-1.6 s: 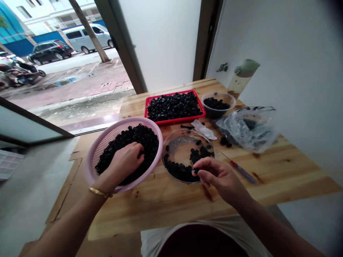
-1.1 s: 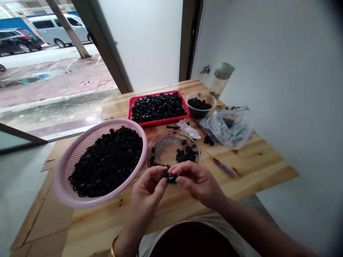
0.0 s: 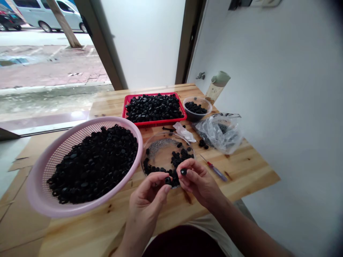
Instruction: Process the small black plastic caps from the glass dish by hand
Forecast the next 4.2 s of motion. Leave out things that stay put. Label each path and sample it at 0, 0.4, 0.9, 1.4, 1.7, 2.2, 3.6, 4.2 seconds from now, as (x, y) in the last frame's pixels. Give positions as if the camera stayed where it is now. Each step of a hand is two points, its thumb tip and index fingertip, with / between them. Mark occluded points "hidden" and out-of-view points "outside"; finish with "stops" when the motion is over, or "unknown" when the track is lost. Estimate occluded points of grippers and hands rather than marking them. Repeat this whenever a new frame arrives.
black plastic cap: (168, 181) (166, 180) (165, 181) (165, 184) (165, 191) (160, 184) (162, 194) (165, 199)
small black plastic insert: (183, 172) (179, 176) (171, 182) (168, 184) hidden hidden hidden hidden
left hand: (168, 185)/(168, 178) (168, 183)/(168, 176) (165, 184)/(165, 178) (165, 189)/(166, 182) (165, 195)/(163, 188) (159, 186)/(159, 180) (160, 197)/(163, 188) (161, 201)/(168, 194)
right hand: (185, 172)/(182, 170) (180, 179)/(176, 172) (172, 184)/(170, 180) (170, 188)/(167, 182) (171, 194)/(166, 189) (165, 187)/(160, 185) (165, 198)/(163, 194) (168, 205)/(168, 204)

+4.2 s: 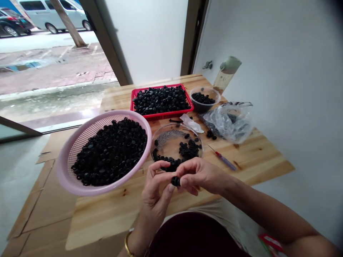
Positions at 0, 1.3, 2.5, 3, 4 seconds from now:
black plastic cap: (175, 181) (177, 174) (173, 169) (178, 173) (177, 177)
left hand: (172, 183)/(178, 178) (176, 179)/(179, 169) (172, 168)/(176, 165) (175, 172)/(180, 172) (176, 175)/(181, 173)
right hand: (178, 185)/(179, 186) (178, 173)/(179, 175) (178, 174)/(173, 166) (180, 176)/(175, 170) (178, 180)/(172, 173)

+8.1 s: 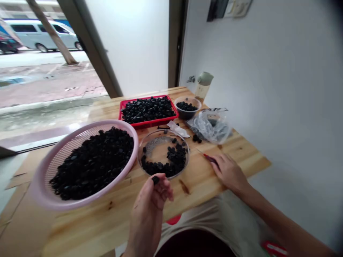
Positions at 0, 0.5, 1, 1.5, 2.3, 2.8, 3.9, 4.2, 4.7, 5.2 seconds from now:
black plastic cap: (155, 180) (157, 172) (157, 176) (155, 176) (158, 178) (158, 180) (154, 173) (159, 175) stops
small red-handled screwdriver: (210, 159) (189, 190) (183, 193) (181, 192) (181, 198) (187, 187) (190, 193) (189, 187) (187, 185) (186, 186)
left hand: (154, 179)/(163, 177) (155, 170)/(162, 169) (156, 175)/(161, 172) (155, 178)/(159, 173) (153, 174)/(165, 176) (156, 181)/(166, 177) (154, 171)/(157, 165) (157, 170)/(162, 168) (160, 170)/(165, 169) (159, 176)/(165, 171)
right hand: (212, 161)/(209, 158) (192, 195)/(176, 183) (187, 200)/(172, 186) (186, 199)/(170, 185) (187, 204)/(170, 191) (191, 184)/(175, 186) (190, 203)/(177, 186) (189, 193)/(177, 184) (188, 188)/(173, 185) (188, 186)/(172, 185)

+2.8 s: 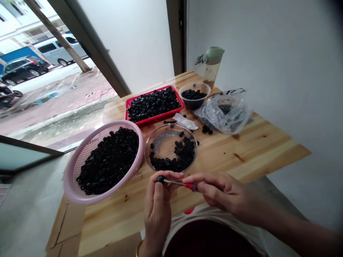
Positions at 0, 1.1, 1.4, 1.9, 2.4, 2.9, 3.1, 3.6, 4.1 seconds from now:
black plastic cap: (160, 179) (156, 172) (160, 174) (163, 175) (163, 175) (160, 173) (160, 172) (158, 174) (163, 178)
small red-handled screwdriver: (192, 186) (195, 193) (195, 185) (191, 183) (190, 185) (179, 192) (178, 191) (190, 185) (193, 185)
left hand: (158, 181)/(168, 176) (155, 171)/(159, 164) (158, 170)/(164, 167) (161, 170)/(168, 167) (162, 175)/(169, 169) (159, 174)/(166, 170) (156, 172)/(162, 166) (154, 170)/(165, 171) (158, 176)/(169, 174)
right hand: (195, 184)/(180, 184) (195, 203)/(181, 184) (194, 192)/(182, 181) (192, 188)/(179, 183) (191, 186)/(177, 182) (180, 203)/(169, 181) (183, 200)/(170, 181) (190, 191)/(175, 181) (193, 192)/(178, 183)

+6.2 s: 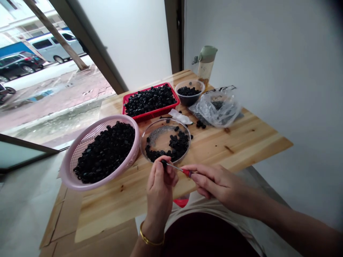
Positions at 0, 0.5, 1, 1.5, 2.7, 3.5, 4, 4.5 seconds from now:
black plastic cap: (163, 163) (163, 165) (161, 166) (162, 169) (160, 169) (163, 170) (159, 166) (176, 163)
small red-handled screwdriver: (189, 173) (188, 173) (186, 174) (186, 176) (179, 182) (181, 188) (200, 191) (184, 162)
left hand: (164, 161)/(170, 159) (161, 159)/(170, 162) (162, 161)/(167, 162) (160, 162)/(168, 165) (158, 164)/(163, 170) (160, 167)/(166, 172) (153, 162)/(162, 164) (171, 159)/(179, 157)
right hand: (189, 174)/(177, 171) (188, 176)/(177, 172) (186, 177)/(175, 172) (187, 181)/(175, 175) (184, 189)/(170, 176) (184, 196)/(177, 177) (202, 192)/(187, 181) (178, 168)/(175, 160)

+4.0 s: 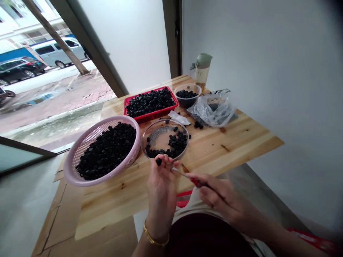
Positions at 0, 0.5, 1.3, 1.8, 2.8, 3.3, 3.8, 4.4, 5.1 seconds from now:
black plastic cap: (159, 161) (175, 159) (177, 158) (162, 121) hidden hidden hidden hidden hidden
small red-handled screwdriver: (197, 183) (183, 158) (184, 158) (171, 121) (203, 136) hidden hidden hidden hidden
left hand: (153, 158)/(162, 159) (170, 156)/(178, 153) (175, 160)/(179, 159) (162, 160)/(167, 158) unknown
right hand: (199, 184)/(185, 174) (177, 163)/(174, 155) (177, 160)/(174, 158) (162, 124)/(157, 119) (203, 136)/(198, 133) (178, 131)/(178, 133) (169, 139)/(168, 139) (173, 117)/(171, 117) (186, 125)/(184, 126)

